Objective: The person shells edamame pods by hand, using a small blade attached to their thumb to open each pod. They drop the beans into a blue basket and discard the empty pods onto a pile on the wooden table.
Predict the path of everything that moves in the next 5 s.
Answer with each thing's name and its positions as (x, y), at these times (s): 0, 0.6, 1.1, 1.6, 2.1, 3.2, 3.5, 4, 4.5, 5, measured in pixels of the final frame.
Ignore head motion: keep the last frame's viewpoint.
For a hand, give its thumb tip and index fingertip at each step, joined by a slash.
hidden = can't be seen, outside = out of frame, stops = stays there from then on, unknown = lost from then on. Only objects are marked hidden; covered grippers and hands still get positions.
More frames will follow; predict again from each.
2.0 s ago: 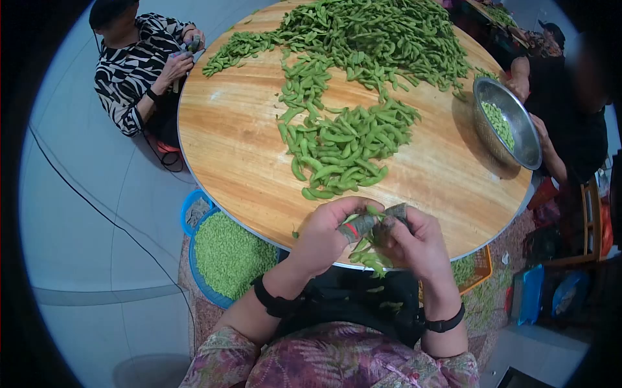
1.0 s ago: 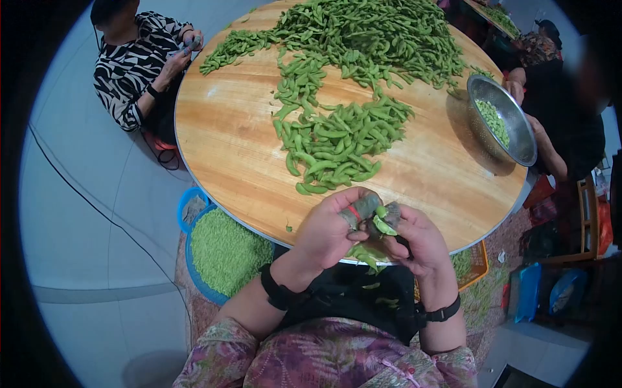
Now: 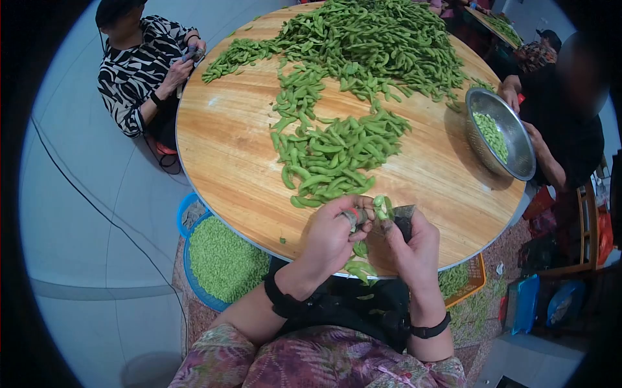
green edamame pod: (382, 208) (370, 231) (358, 240) (369, 223) (375, 228) hidden hidden hidden hidden hidden
handful of shelled beans: hidden hidden hidden hidden (342, 241) (336, 234) (337, 241) (330, 246) hidden hidden
left hand: (361, 217)/(373, 201) (362, 227)/(369, 221) (350, 231)/(359, 230) (358, 229)/(363, 222) (346, 224)/(359, 215) (308, 202)/(345, 197) (322, 209)/(355, 204) (319, 213)/(351, 211) (337, 241)/(347, 236) (333, 240)/(337, 235)
right hand: (385, 225)/(390, 225) (375, 242)/(382, 242) (363, 248)/(369, 249) (371, 239)/(380, 233) (375, 244)/(379, 242) (355, 233)/(358, 221) (352, 237)/(357, 232) (354, 242)/(362, 236) (358, 253)/(364, 230) (379, 213)/(385, 202)

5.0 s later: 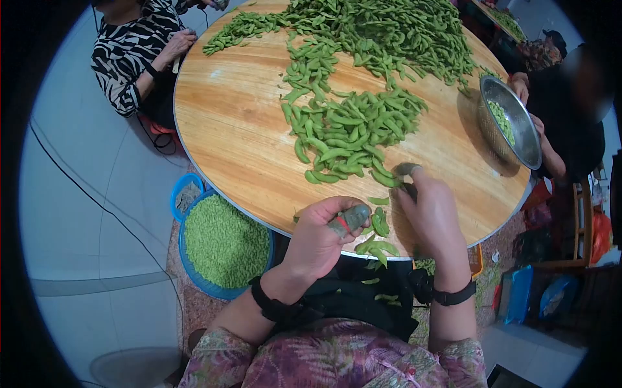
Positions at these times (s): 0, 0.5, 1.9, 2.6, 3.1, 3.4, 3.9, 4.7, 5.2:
green edamame pod: (386, 180) (386, 180) (386, 191) (404, 201) (399, 192) (390, 176) hidden hidden hidden
green edamame pod: hidden hidden (386, 172) (386, 172) (386, 172) (386, 172) (386, 172) (386, 172) (388, 215)
handful of shelled beans: hidden hidden (363, 204) (377, 213) (373, 215) (369, 217) (364, 220) (357, 214) (352, 210)
left hand: (358, 218)/(362, 212) (364, 228)/(373, 206) (386, 213)/(387, 198) (393, 203)/(398, 187) (391, 197)/(396, 183) (383, 197)/(390, 174) (390, 218)/(400, 189) (347, 228)/(351, 201) (379, 223)/(384, 193)
right hand: (401, 190)/(407, 179) (395, 211)/(400, 204) (405, 211)/(403, 214) (410, 203)/(409, 219) (405, 195)/(406, 205) (400, 196)/(402, 199) (400, 208)/(395, 212) (398, 214)/(403, 208) (403, 205)/(397, 212)

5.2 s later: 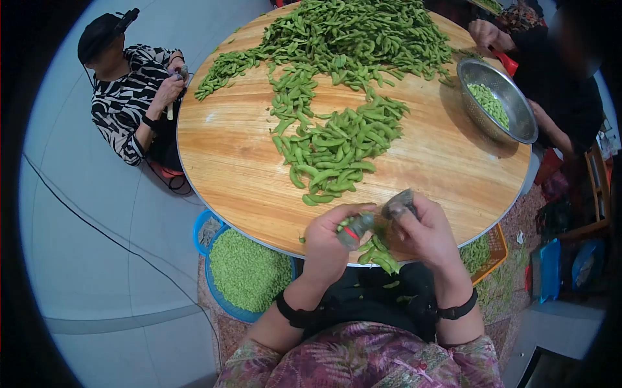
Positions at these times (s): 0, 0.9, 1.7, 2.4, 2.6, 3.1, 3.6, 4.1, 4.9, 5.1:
green edamame pod: (381, 223) (376, 235) (379, 225) (373, 220) (375, 221) hidden hidden hidden hidden hidden
green edamame pod: hidden hidden hidden (357, 168) (357, 168) (363, 180) (357, 222) (363, 216) (375, 214) (371, 213)
handful of shelled beans: (343, 225) hidden (361, 229) (351, 227) (348, 226) (338, 222) (327, 217) (352, 225) (353, 223) (346, 222)
left hand: (371, 233)/(370, 204) (365, 224)/(372, 223) (371, 224)/(372, 196) (362, 229)/(359, 218) (351, 230)/(353, 218) (338, 218)/(346, 202) (352, 218)/(350, 205) (382, 227)/(379, 216) (375, 231)/(380, 199) (370, 224)/(370, 207)
right hand: (389, 212)/(386, 220) (387, 233)/(381, 245) (385, 212)/(381, 218) (370, 208)/(370, 211) (378, 200)/(374, 204) (372, 191)/(375, 183) (382, 225)/(373, 237) (384, 225)/(383, 236) (383, 219)/(383, 219) (378, 224)/(378, 221)

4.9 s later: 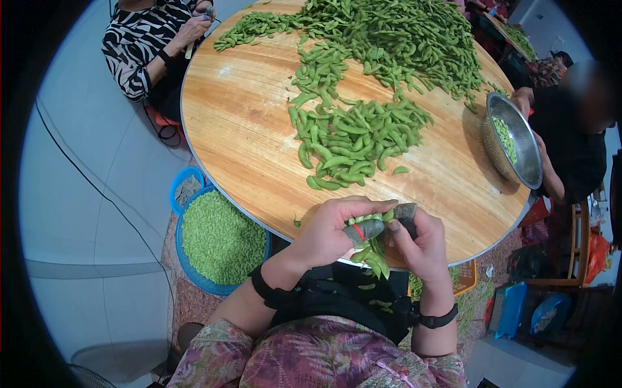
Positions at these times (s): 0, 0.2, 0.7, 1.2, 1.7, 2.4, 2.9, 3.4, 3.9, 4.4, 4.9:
green edamame pod: hidden hidden hidden hidden hidden (403, 207) (375, 226) (384, 235) (377, 247) (384, 236) (373, 238)
handful of shelled beans: (362, 219) (352, 216) (354, 216) (361, 220) (361, 219) (334, 209) (336, 228) (342, 230) (345, 235) (350, 233) (335, 245)
left hand: (383, 232)/(395, 202) (377, 224)/(381, 206) (368, 226)/(378, 210) (372, 231)/(381, 218) (380, 226)/(387, 215) (356, 209)/(358, 195) (359, 233)/(364, 216) (366, 238)/(369, 220) (368, 240)/(372, 232) (376, 243)/(373, 232) (360, 254)/(360, 253)
right hand: (392, 222)/(391, 222) (385, 226)/(385, 223) (404, 216)/(407, 211) (390, 226)/(392, 216) (399, 219)/(395, 210) (401, 214)/(400, 210) (371, 238)/(381, 239) (372, 248)/(383, 249) (378, 249)/(371, 256) (380, 245)/(382, 258) (367, 257)/(370, 263)

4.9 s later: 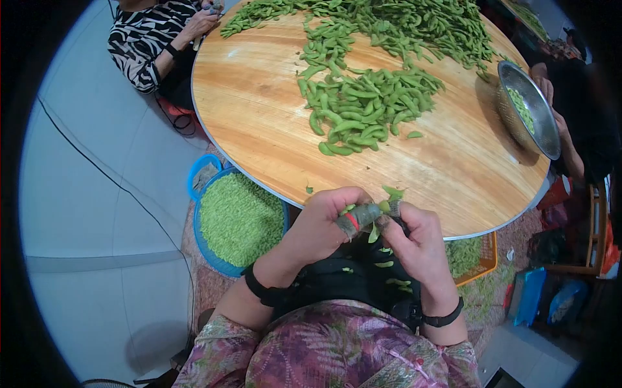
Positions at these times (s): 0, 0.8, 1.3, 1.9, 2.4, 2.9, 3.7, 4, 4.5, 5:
green edamame pod: (388, 201) (433, 197) hidden hidden hidden hidden hidden hidden hidden hidden
green edamame pod: (347, 270) (347, 270) (347, 284) (374, 147) (316, 132) (321, 157) hidden hidden hidden hidden
green edamame pod: hidden hidden hidden hidden hidden hidden hidden (406, 182) (422, 206) (401, 190)
left hand: (375, 218)/(374, 217) (246, 219)/(244, 211) (343, 282)/(346, 280) (379, 185)/(389, 165) (342, 162)/(343, 149) (343, 177)/(352, 170) (375, 189)/(394, 166) (363, 198)/(377, 174) (418, 212)/(426, 186) (411, 202)/(407, 186)
right hand: (382, 222)/(386, 228) (436, 202)/(430, 206) (409, 222)/(409, 212) (398, 164)/(397, 170) (369, 160)/(354, 169) (368, 185)/(361, 195) (414, 154)/(419, 152) (429, 178)/(433, 172) (429, 210)/(421, 212) (424, 212)/(415, 227)

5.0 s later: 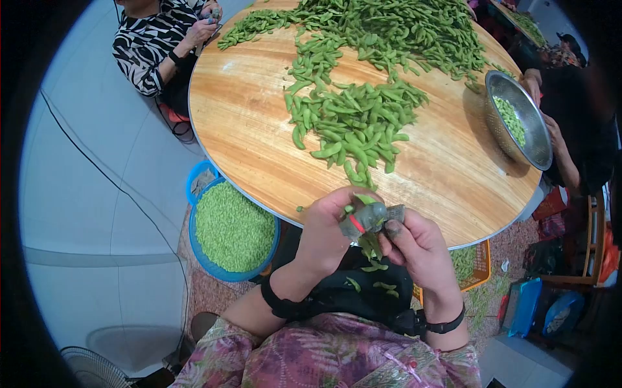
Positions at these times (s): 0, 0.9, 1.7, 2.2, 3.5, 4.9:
green edamame pod: hidden (361, 185) (364, 209) (353, 210) hidden hidden
green edamame pod: hidden hidden (352, 173) (352, 173) (352, 173) (356, 206)
left hand: (376, 214)/(374, 198) (351, 231)/(358, 214) (366, 220)/(371, 205) (352, 206)/(356, 198) (350, 234)/(374, 214) (351, 212)/(354, 198)
right hand: (391, 224)/(381, 238) (396, 200)/(390, 198) (385, 209)/(383, 217) (375, 214)/(364, 230) (379, 211)/(372, 209) (369, 215)/(361, 233)

